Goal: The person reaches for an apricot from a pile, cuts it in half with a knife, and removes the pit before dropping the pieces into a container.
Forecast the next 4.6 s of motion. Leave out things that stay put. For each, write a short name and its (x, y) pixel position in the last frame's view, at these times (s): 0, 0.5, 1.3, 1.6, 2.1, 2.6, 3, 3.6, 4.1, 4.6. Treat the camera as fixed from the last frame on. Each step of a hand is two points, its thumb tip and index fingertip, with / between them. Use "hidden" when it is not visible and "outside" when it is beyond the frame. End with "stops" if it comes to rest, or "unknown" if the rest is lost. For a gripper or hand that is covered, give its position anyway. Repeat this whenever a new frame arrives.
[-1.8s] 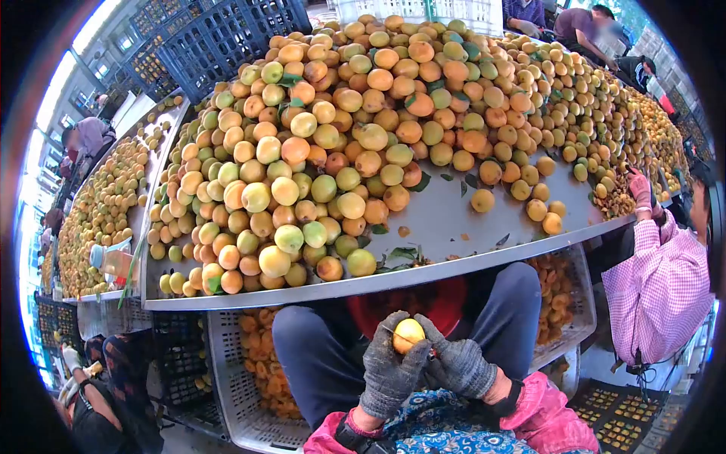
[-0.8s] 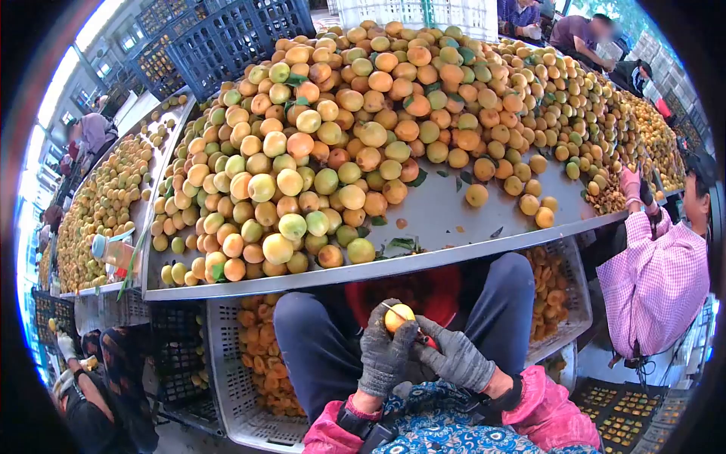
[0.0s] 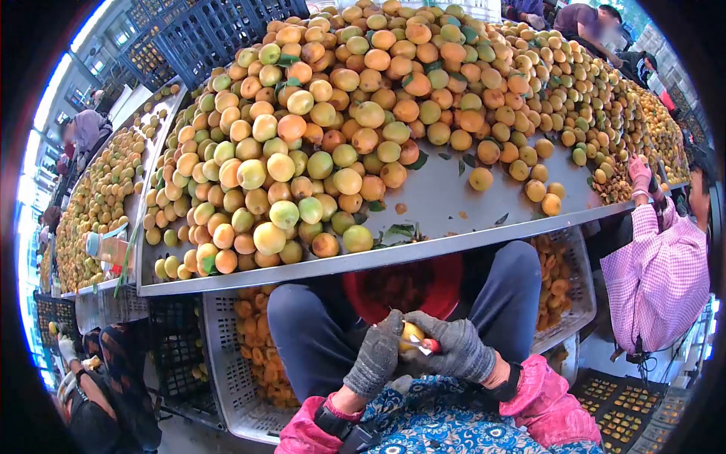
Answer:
curved knife with red handle: (422, 344) (411, 322) (436, 293) (429, 296) (410, 309) (431, 296) (483, 259) (440, 256) (454, 232) (428, 276)
yellow-orange apricot: (411, 337) (399, 328) (420, 313) (414, 320) (389, 337) (389, 333) (426, 343) (423, 341) (427, 328) (388, 273)
left hand: (402, 317)/(404, 321) (382, 312)/(395, 315) (341, 315)/(388, 317) (295, 329)/(342, 336) (297, 359)/(283, 328) (382, 330)/(395, 315) (434, 334)/(427, 317) (436, 335)/(431, 319) (424, 302)/(426, 288) (356, 260)/(388, 254)
right hand: (408, 359)/(406, 314) (395, 342)/(396, 312) (443, 297)/(400, 306) (438, 306)/(391, 315) (413, 326)/(371, 333) (416, 317)/(416, 309) (457, 263)/(433, 280) (417, 272)/(409, 286) (435, 246)/(427, 264) (407, 286)/(400, 265)

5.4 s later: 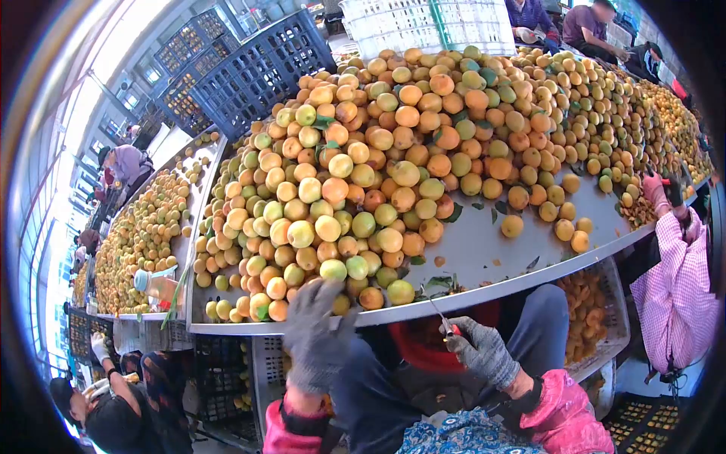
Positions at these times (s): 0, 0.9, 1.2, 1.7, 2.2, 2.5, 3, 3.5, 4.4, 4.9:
curved knife with red handle: (447, 325) (467, 310) (464, 330) (476, 344) (469, 345) (465, 346) (462, 338) (468, 353) (434, 369) (431, 382)
pale yellow apricot: (389, 239) (444, 300) (449, 323) (449, 344) (444, 342) (445, 334) (448, 331) (451, 353) (430, 370) (428, 378)
left hand: (348, 312)/(337, 283) (437, 306)/(448, 292) (442, 336)/(456, 312) (457, 360)/(448, 328) (441, 358)/(449, 326) (458, 350)/(442, 321) (463, 341)/(442, 318) (440, 345)/(451, 335) (417, 360)/(431, 365) (417, 366)/(428, 370)
right hand: (449, 342)/(450, 330) (468, 330)/(461, 318) (470, 349)/(462, 336) (487, 355)/(476, 344) (476, 357)/(467, 334) (467, 361)/(463, 328) (465, 353)/(464, 318) (464, 374)/(457, 333) (425, 382)/(428, 359) (422, 392)/(422, 365)

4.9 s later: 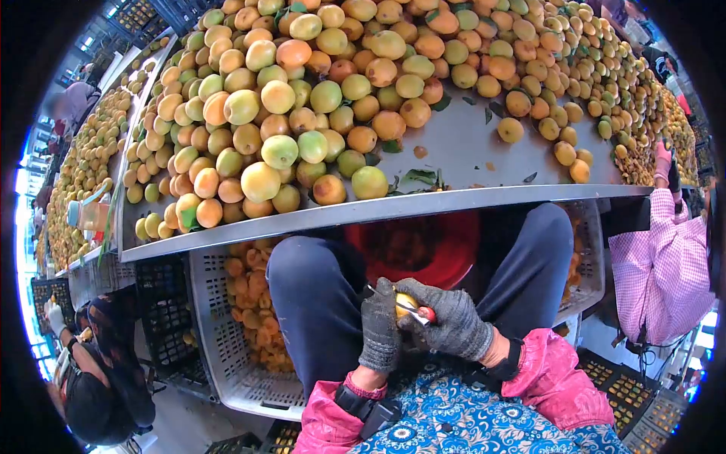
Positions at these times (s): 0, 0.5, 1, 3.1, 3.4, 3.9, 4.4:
curved knife with red handle: (413, 311) (404, 282) (425, 264) (485, 279) (454, 291) (438, 286) (426, 322)
pale yellow apricot: (405, 304) (391, 287) (403, 279) (448, 314) (412, 336) (426, 330) (432, 319)
left hand: (389, 287)/(402, 293) (367, 280)/(386, 287) (378, 272)/(396, 283) (259, 356)/(291, 327) (259, 382)/(250, 347) (414, 318)/(426, 294) (419, 315)/(436, 294)
right hand: (400, 325)/(400, 287) (385, 299)/(391, 273) (399, 287)/(402, 275) (473, 294)/(425, 304) (432, 326)/(404, 323) (424, 329)/(415, 307) (427, 345)/(426, 304)

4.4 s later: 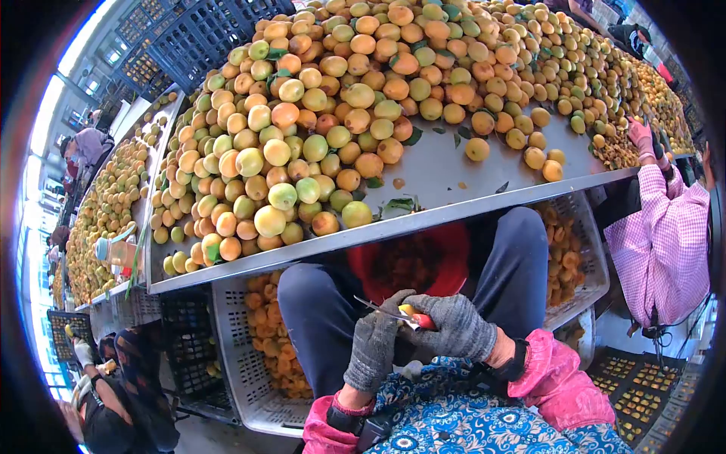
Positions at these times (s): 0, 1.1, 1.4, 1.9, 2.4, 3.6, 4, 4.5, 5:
curved knife with red handle: (404, 318) (413, 289) (464, 269) (440, 251) (451, 240) (435, 225) (438, 248) (455, 275) (450, 280)
pale yellow apricot: (408, 314) (405, 306) (405, 299) (233, 314) hidden hidden hidden hidden hidden
golden apricot: (360, 95) (360, 95) (360, 95) (360, 95) (364, 96) (399, 212) (403, 234) (420, 255) (419, 278)
left hand: (393, 309)/(412, 296) (398, 295)/(402, 292) (387, 285)/(414, 300) (237, 314)/(231, 306) (362, 106)/(369, 80) (397, 208)/(404, 197) (411, 240)/(409, 218) (438, 273)/(418, 233) (430, 290)/(432, 256)
right hand: (406, 336)/(403, 304) (405, 305)/(407, 281) (427, 284)/(432, 269) (429, 274)/(434, 261) (442, 256)/(437, 251) (440, 252)/(434, 247) (445, 275)/(435, 271) (461, 292)/(447, 283) (458, 296)/(454, 290)

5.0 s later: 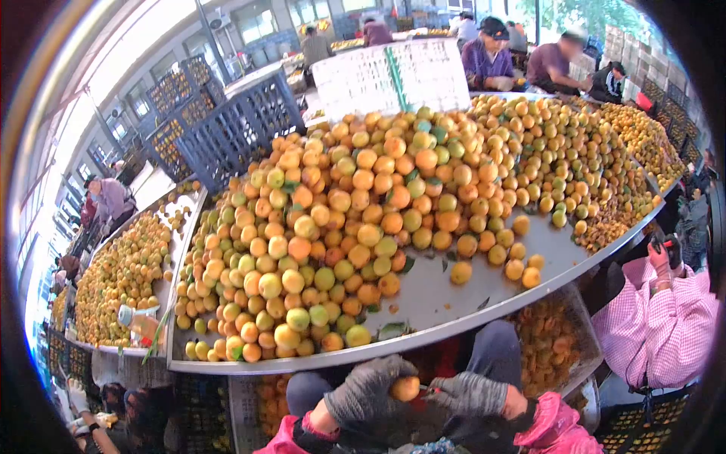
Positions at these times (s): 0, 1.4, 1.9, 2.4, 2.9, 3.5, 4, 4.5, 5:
curved knife with red handle: (429, 388) (421, 381) (415, 390) (429, 375) (411, 405) (405, 401) (417, 377) (434, 360) (358, 366)
golden apricot: (405, 387) (410, 377) (406, 386) (397, 382) (402, 404) (399, 400) (403, 387) (389, 406) (385, 416)
left hand: (409, 398)/(411, 374) (430, 391)/(399, 363) (420, 394)/(404, 373) (394, 380)/(396, 373) (390, 388)/(402, 393) (383, 384)/(399, 393) (395, 388)/(392, 384) (356, 388)/(394, 394) (359, 397)/(384, 394)
right hand: (434, 400)/(433, 395) (424, 400)/(428, 365) (422, 406)/(420, 366) (415, 403)/(416, 362) (401, 422)/(399, 387) (391, 411)/(397, 384) (396, 389)/(400, 383) (429, 365)/(405, 378) (330, 377)/(328, 371)

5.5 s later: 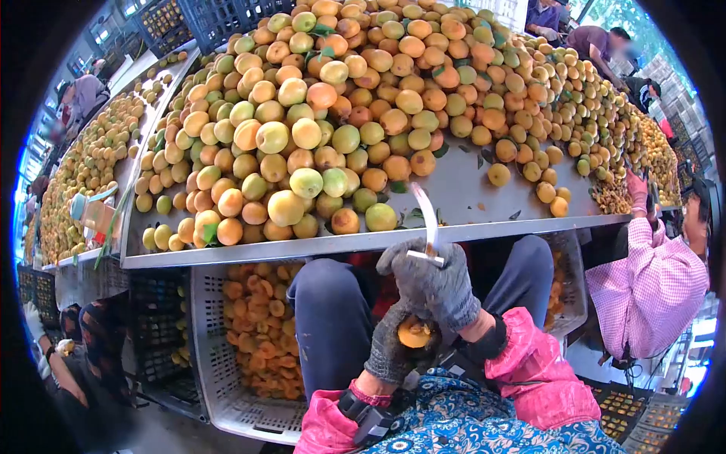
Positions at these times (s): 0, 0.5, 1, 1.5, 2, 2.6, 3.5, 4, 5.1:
curved knife with red handle: (430, 247) (442, 228) (442, 228) (471, 273) (450, 295) (430, 296) (453, 269) (455, 277) (453, 305)
golden apricot: (415, 333) (421, 342) (422, 345) (412, 308) (423, 316) (266, 328) hidden hidden hidden
large yellow apricot: (286, 208) (286, 208) (286, 208) (286, 208) (286, 208) (286, 208) (308, 211) (431, 272) (439, 295)
left hand: (420, 321)/(420, 299) (432, 337)/(425, 311) (435, 342)/(433, 321) (381, 282)/(420, 285) (437, 313)/(417, 271) (250, 313)/(235, 299) (324, 215)/(302, 204) (426, 283)/(446, 263) (446, 316)/(444, 268)
right hand: (397, 260)/(386, 264) (431, 226)/(413, 244) (432, 225)/(418, 243) (445, 281)/(437, 269) (432, 311)/(431, 294) (427, 313)/(427, 296) (458, 289)/(449, 281) (461, 301)/(454, 280) (451, 321)/(447, 279)

